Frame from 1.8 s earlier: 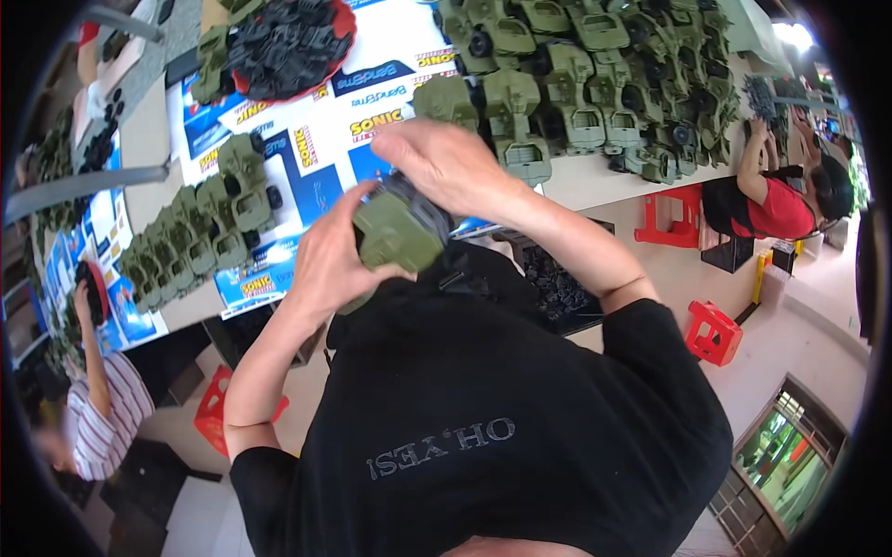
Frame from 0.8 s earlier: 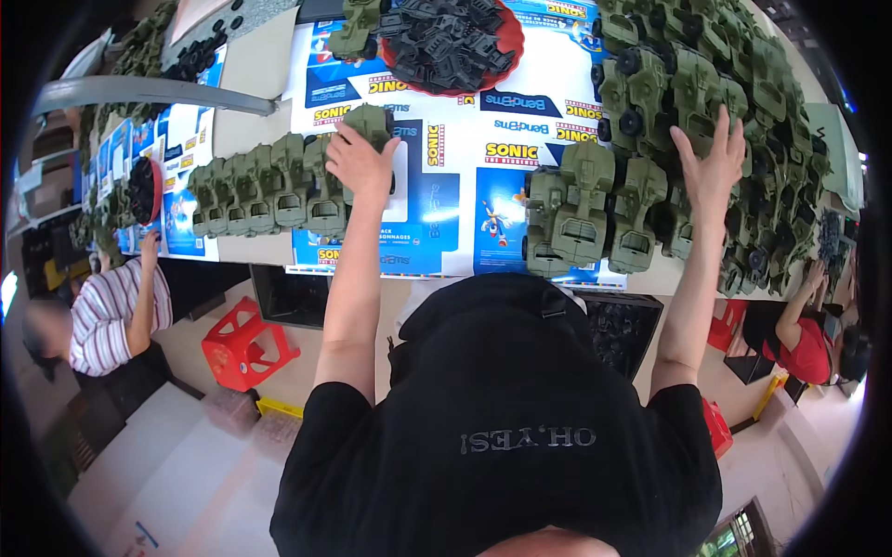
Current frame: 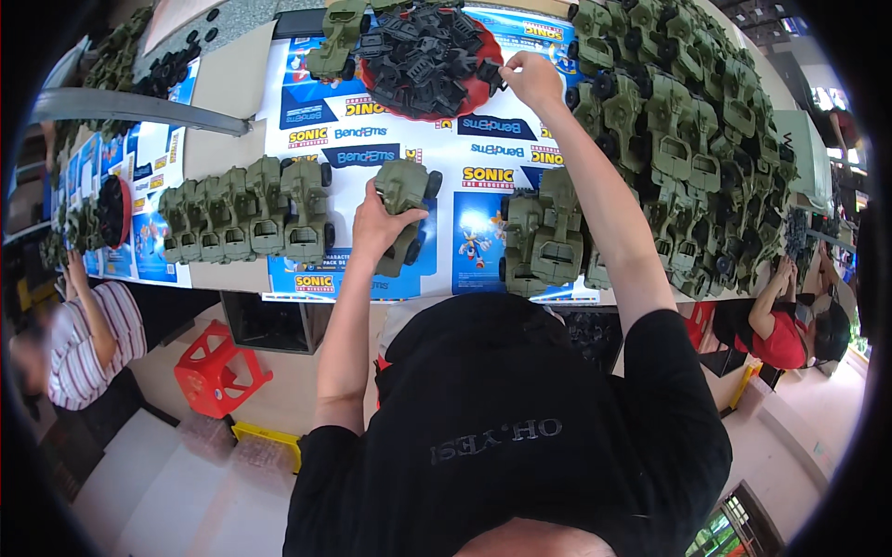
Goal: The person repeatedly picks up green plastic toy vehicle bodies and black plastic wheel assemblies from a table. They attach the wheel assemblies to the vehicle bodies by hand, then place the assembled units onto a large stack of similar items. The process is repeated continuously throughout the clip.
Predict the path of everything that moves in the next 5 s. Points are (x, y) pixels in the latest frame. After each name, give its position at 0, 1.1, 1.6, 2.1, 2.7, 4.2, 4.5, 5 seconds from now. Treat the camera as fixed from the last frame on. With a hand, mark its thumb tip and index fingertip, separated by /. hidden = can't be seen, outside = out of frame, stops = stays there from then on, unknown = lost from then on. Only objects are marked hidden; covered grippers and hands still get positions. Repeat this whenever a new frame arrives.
green toy jeep: (399, 209) (485, 319) (481, 321) (516, 323) (510, 366) (697, 242) (789, 215) hidden
black plastic bumper part: (489, 72) (538, 251) (538, 231) (556, 276) (541, 371) (691, 169) hidden hidden
left hand: (426, 216)/(385, 180) (508, 328)/(484, 245) (513, 311)/(487, 252) (504, 335)/(512, 248) (459, 366)/(513, 310) (642, 279)/(628, 194) (542, 256)/(534, 221) (403, 225)/(389, 209)
right hand: (500, 73)/(510, 71) (555, 274)/(525, 230) (554, 224)/(516, 215) (558, 229)/(535, 251) (549, 323)/(518, 313) (632, 279)/(677, 254) (754, 216)/(766, 200) (772, 195)/(778, 189)

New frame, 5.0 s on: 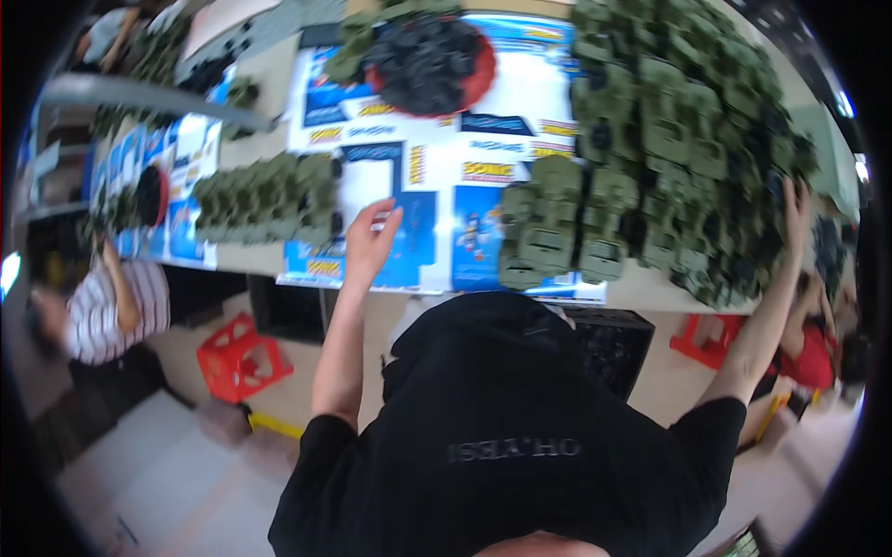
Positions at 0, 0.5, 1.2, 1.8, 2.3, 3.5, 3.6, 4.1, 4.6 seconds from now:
green toy jeep: (318, 199) (338, 199) (354, 221) (440, 292) (448, 302) (386, 300) (387, 300) (389, 297) (400, 292)
black plastic bumper part: hidden hidden (474, 68) (483, 257) (510, 245) (456, 225) (453, 227) (448, 232) (475, 257)
left hand: (399, 216)/(388, 202) (369, 217)/(322, 203) (379, 231)/(370, 216) (445, 318)/(447, 268) (460, 338)/(456, 280) (404, 301)/(424, 283) (406, 301)/(424, 282) (416, 298)/(424, 284) (416, 319)/(408, 268)
right hand: (790, 182)/(797, 177) (541, 134)/(544, 110) (480, 65)/(482, 61) (488, 282)/(476, 224) (530, 263)/(497, 212) (474, 188)/(438, 211) (468, 191)/(434, 216) (466, 206)/(433, 216) (457, 198)/(447, 232)

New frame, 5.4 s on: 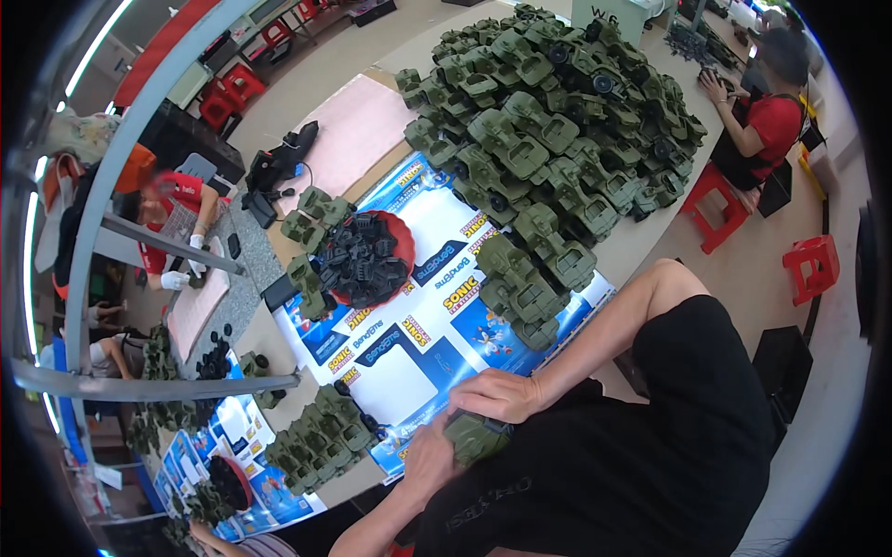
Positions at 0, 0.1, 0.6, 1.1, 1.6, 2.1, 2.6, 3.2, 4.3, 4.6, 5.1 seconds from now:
green toy jeep: (474, 436) (476, 434) (439, 352) (535, 108) hidden hidden hidden hidden hidden hidden hidden
green toy jeep: (344, 419) (344, 419) (344, 419) (344, 419) (339, 412) (378, 405) (378, 401) (411, 392) (393, 388) (396, 386) (400, 408)
black plastic bumper part: (454, 321) (449, 318) (427, 303) hidden hidden hidden hidden hidden hidden hidden hidden
black plastic bumper part: hidden hidden hidden hidden hidden (374, 254) (364, 247) (408, 313) (401, 319) (397, 323) (390, 340)
left hand: (476, 455)/(447, 412) (472, 454)/(447, 413) (463, 347)/(438, 330) (507, 249)/(470, 235) (355, 406)/(333, 415) (397, 394)/(372, 412) (394, 389)/(390, 390) (438, 399)/(412, 380) (418, 389)/(385, 386) (418, 387)/(388, 389) (423, 393)/(424, 387)
right hand: (462, 404)/(457, 411) (463, 402)/(459, 411) (459, 307)/(459, 253) (543, 129)/(544, 89) (482, 160)/(475, 124) (371, 269)/(374, 246) (360, 255)/(357, 236) (415, 307)/(393, 286) (404, 318)/(398, 330) (389, 323)/(400, 333) (359, 318)/(379, 338)

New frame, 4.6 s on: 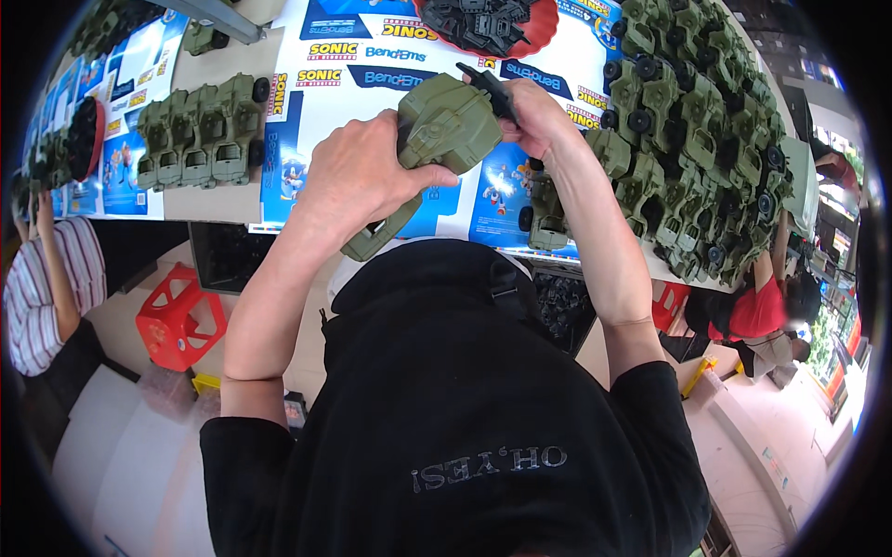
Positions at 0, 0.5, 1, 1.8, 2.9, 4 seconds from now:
green toy jeep: (425, 156) (437, 213) (467, 290) (497, 317) (788, 204) hidden
green toy jeep: (234, 131) (234, 131) (234, 131) (234, 131) (234, 131) (278, 124)
black plastic bumper part: (488, 91) (499, 109) (510, 233) hidden hidden hidden
left hand: (446, 182)/(391, 140) (476, 209)/(450, 187) (452, 311)/(433, 239) (437, 322)/(436, 250) (406, 203)/(388, 177) (298, 141)/(265, 132)
right hand: (477, 79)/(478, 103) (513, 52)/(476, 88) (490, 156)/(428, 210) (502, 250)/(458, 234) (777, 195)/(783, 208) (416, 90)/(418, 80)

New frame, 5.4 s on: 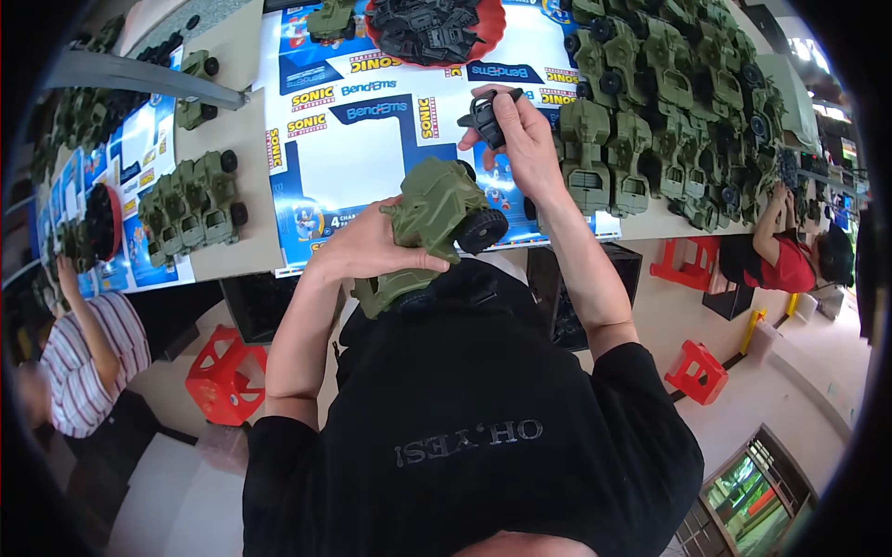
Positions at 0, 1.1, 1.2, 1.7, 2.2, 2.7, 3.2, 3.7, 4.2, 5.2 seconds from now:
green toy jeep: (422, 234) (423, 236) (422, 237) (419, 237) (441, 248) (454, 287) (440, 248) (589, 92) (757, 99) hidden
green toy jeep: (215, 199) (215, 199) (215, 199) (215, 199) (215, 199) (215, 199) (215, 199) (215, 199) (215, 199) (344, 107)
black plastic bumper part: (488, 118) (480, 144) (477, 144) (478, 153) (483, 221) (490, 281) (468, 238) (528, 21) hidden hidden
left hand: (449, 268)/(432, 210) (448, 236)/(438, 216) (450, 235)/(440, 217) (449, 242)/(435, 216) (420, 263)/(418, 193) (411, 298)/(424, 242) (408, 250)/(414, 195) (539, 122)/(501, 76) (450, 142)/(439, 127) (306, 140)/(298, 103)
right hand: (501, 94)/(475, 102) (505, 137)/(456, 139) (505, 136)/(456, 141) (504, 164)/(459, 143) (479, 156)/(460, 170) (473, 210)/(447, 235) (474, 145)/(428, 172) (539, 174)/(594, 120) (754, 96)/(767, 89) (424, 73)/(423, 46)

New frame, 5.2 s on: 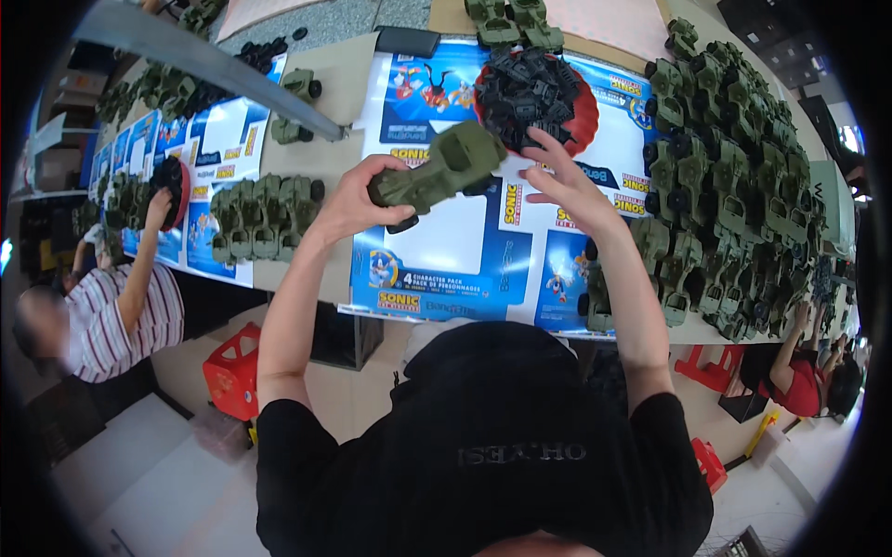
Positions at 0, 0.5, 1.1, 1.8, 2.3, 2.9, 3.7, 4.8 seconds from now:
green toy jeep: (439, 171) (436, 216) (423, 290) (486, 299) (491, 322) (481, 330) (486, 372) (544, 217)
black plastic bumper part: hidden hidden (553, 124) (544, 264) (556, 275) (546, 278) (542, 378) hidden
left hand: (408, 205)/(407, 166) (420, 198)/(433, 190) (443, 284)/(434, 252) (511, 337)/(516, 255) (524, 363)/(515, 282) (517, 362)/(500, 290) (479, 380)/(517, 333) (606, 236)/(575, 183)
right hand: (531, 180)/(530, 145) (453, 297)/(474, 242) (559, 112)/(563, 113) (556, 258)/(548, 255) (574, 218)/(538, 257) (537, 226)/(527, 261) (538, 339)/(518, 327) (568, 313)/(628, 263)

